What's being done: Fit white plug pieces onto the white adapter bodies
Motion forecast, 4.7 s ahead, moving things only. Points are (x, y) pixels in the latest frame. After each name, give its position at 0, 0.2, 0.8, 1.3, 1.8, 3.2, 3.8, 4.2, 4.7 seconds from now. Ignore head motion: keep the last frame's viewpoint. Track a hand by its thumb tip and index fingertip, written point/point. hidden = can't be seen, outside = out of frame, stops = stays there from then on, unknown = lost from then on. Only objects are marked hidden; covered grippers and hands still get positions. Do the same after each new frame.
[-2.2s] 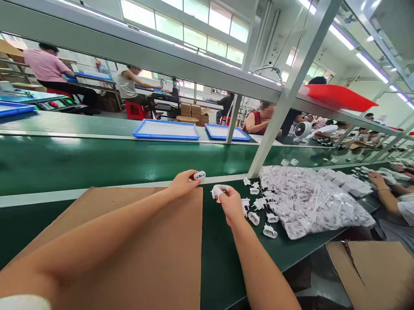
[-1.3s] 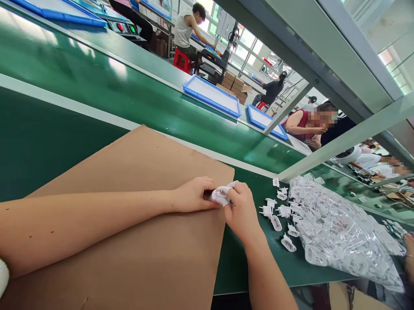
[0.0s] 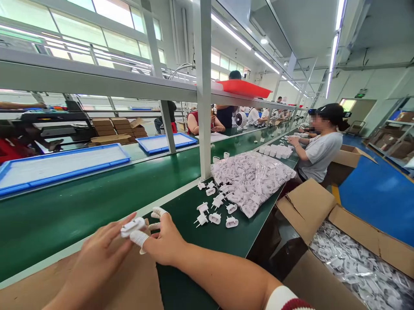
white adapter body: (129, 230) (135, 237) (157, 235) (148, 229) (147, 226) (145, 237) (64, 225) (7, 255) (7, 255)
white two-pin plug piece: (135, 224) (144, 232) (157, 219) (154, 218) (158, 217) (156, 228) (57, 218) outside outside
white adapter body: hidden hidden hidden hidden (156, 185) (156, 185) (156, 185) (156, 185) (128, 194)
white two-pin plug piece: hidden hidden hidden hidden hidden hidden (183, 219) (160, 237) (131, 232)
left hand: (133, 229)/(137, 218) (140, 241)/(146, 219) (135, 249)/(133, 221) (128, 245)/(129, 218) (125, 238)/(135, 223) (140, 244)/(146, 230) (80, 222)/(53, 224) (104, 205)/(62, 198) (151, 191)/(143, 186)
right hand: (122, 247)/(147, 213) (124, 245)/(133, 228) (132, 229)/(128, 238) (118, 246)/(128, 235) (136, 233)/(146, 210) (143, 237)/(150, 214) (186, 218)/(180, 207) (167, 238)/(160, 234) (157, 227)/(156, 213)

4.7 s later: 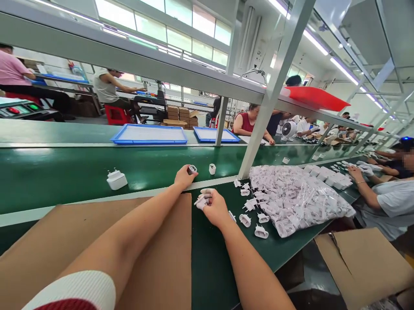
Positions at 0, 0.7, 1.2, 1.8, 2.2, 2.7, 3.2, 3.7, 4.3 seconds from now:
white adapter body: (192, 170) (149, 233) (146, 234) (137, 226) (135, 176) (87, 186) stops
white two-pin plug piece: (201, 201) (142, 226) (139, 234) (130, 222) (132, 170) (86, 177) stops
white adapter body: (212, 169) (212, 169) (212, 169) (212, 169) (212, 169) (197, 181) (176, 197) (195, 218) (198, 221)
white two-pin plug piece: hidden hidden hidden hidden (221, 212) (203, 201) (194, 204) (183, 215) (175, 224)
left hand: (199, 173)/(194, 166) (173, 242)/(176, 213) (175, 234)/(174, 234) (175, 219)/(173, 219) (147, 173)/(142, 173) (172, 180)/(174, 168) (178, 203)/(169, 205) (182, 234)/(176, 228) (179, 237)/(173, 238)
right hand: (199, 204)/(201, 193) (182, 217)/(180, 207) (179, 225)/(172, 228) (195, 219)/(197, 194) (222, 218)/(219, 205) (196, 201)/(201, 200) (192, 204)/(194, 202) (180, 218)/(182, 209) (185, 227)/(172, 228)

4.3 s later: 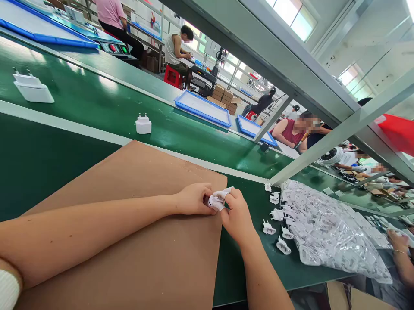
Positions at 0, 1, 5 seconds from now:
white adapter body: (211, 201) (215, 202) (167, 130)
white two-pin plug piece: (217, 200) (237, 208) (167, 119)
left hand: (217, 212)/(210, 210) (219, 212)/(213, 208) (306, 251)/outside
right hand: (224, 207)/(214, 202) (221, 207)/(214, 195) (258, 197)/(262, 194)

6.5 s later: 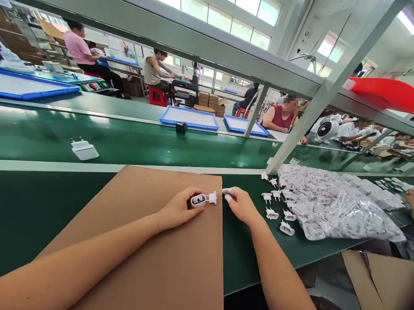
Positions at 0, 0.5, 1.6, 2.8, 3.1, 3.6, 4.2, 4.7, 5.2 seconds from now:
white adapter body: (198, 201) (198, 200) (190, 205) (188, 154) (141, 155) stops
white two-pin plug piece: (212, 198) (221, 193) (198, 203) (187, 151) (139, 148) stops
white adapter body: hidden hidden (243, 160) (243, 160) (243, 160) (228, 161) (205, 199) (204, 202) (203, 204)
white two-pin plug piece: hidden hidden hidden (223, 185) (219, 186) (219, 184) (224, 182) (222, 192) (215, 202)
left hand: (204, 208)/(205, 196) (202, 207)/(206, 195) (206, 212)/(201, 211) (194, 150)/(179, 132) (224, 160)/(223, 147) (226, 162)/(228, 161) (213, 206)/(215, 187) (208, 210)/(207, 203) (208, 209)/(204, 210)
right hand: (228, 197)/(220, 191) (221, 197)/(219, 188) (202, 204)/(201, 200) (237, 194)/(236, 185) (236, 196)/(236, 181) (236, 193)/(237, 181) (232, 184)/(230, 178) (214, 197)/(214, 188) (210, 203)/(201, 202)

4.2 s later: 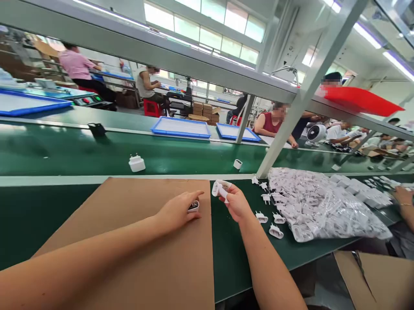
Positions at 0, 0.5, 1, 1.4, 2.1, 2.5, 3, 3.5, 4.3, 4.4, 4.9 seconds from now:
white adapter body: (193, 207) (193, 210) (193, 212) (195, 212) (199, 212) (182, 173) (166, 160) (142, 163) stops
white two-pin plug piece: (217, 189) (215, 200) (208, 210) (209, 208) (208, 207) (184, 169) (165, 157) (140, 156) stops
white adapter body: (237, 164) (237, 164) (237, 164) (237, 164) (237, 164) (237, 164) (237, 164) (229, 177) (207, 209) (207, 208) (201, 212)
white two-pin plug piece: hidden hidden hidden hidden hidden hidden (234, 198) (237, 203) (185, 206) (165, 203) (160, 209)
left hand: (201, 213)/(204, 194) (195, 217)/(195, 210) (195, 217)/(191, 217) (195, 217)/(192, 218) (194, 218)/(192, 218) (182, 179)/(179, 178) (179, 158)/(162, 146) unknown
right hand: (218, 190)/(217, 184) (200, 204)/(201, 194) (197, 211)/(188, 210) (197, 209)/(187, 210) (200, 211)/(192, 214) (245, 214)/(246, 203) (231, 204)/(225, 193) (226, 205)/(222, 196) (211, 201)/(213, 195) (204, 204)/(205, 196) (207, 211)/(199, 213)

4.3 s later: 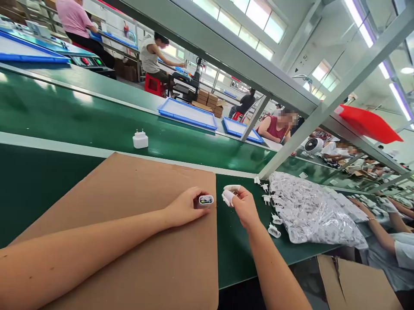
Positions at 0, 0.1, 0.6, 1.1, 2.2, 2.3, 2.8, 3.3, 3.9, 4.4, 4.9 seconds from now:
white adapter body: (206, 200) (205, 199) (195, 199) (200, 198) (194, 152) (196, 153) (208, 155) (208, 155) hidden hidden hidden
white two-pin plug piece: (227, 196) (214, 190) (196, 195) (205, 196) (195, 148) (196, 148) (206, 148) (206, 148) hidden hidden hidden
white two-pin plug piece: hidden hidden hidden hidden (252, 189) (247, 188) (218, 192) (216, 188) stops
left hand: (210, 208)/(209, 199) (210, 207)/(209, 200) (208, 206)/(203, 205) (210, 207)/(204, 206) (195, 152)/(183, 148) unknown
right hand: (224, 194)/(224, 189) (217, 196)/(217, 188) (216, 203)/(208, 204) (216, 202)/(209, 202) (250, 196)/(249, 188) (245, 193)/(245, 185) (215, 196)/(219, 182) (213, 193)/(219, 179) (215, 189)/(216, 182) (209, 190)/(212, 184) (208, 192)/(212, 185)

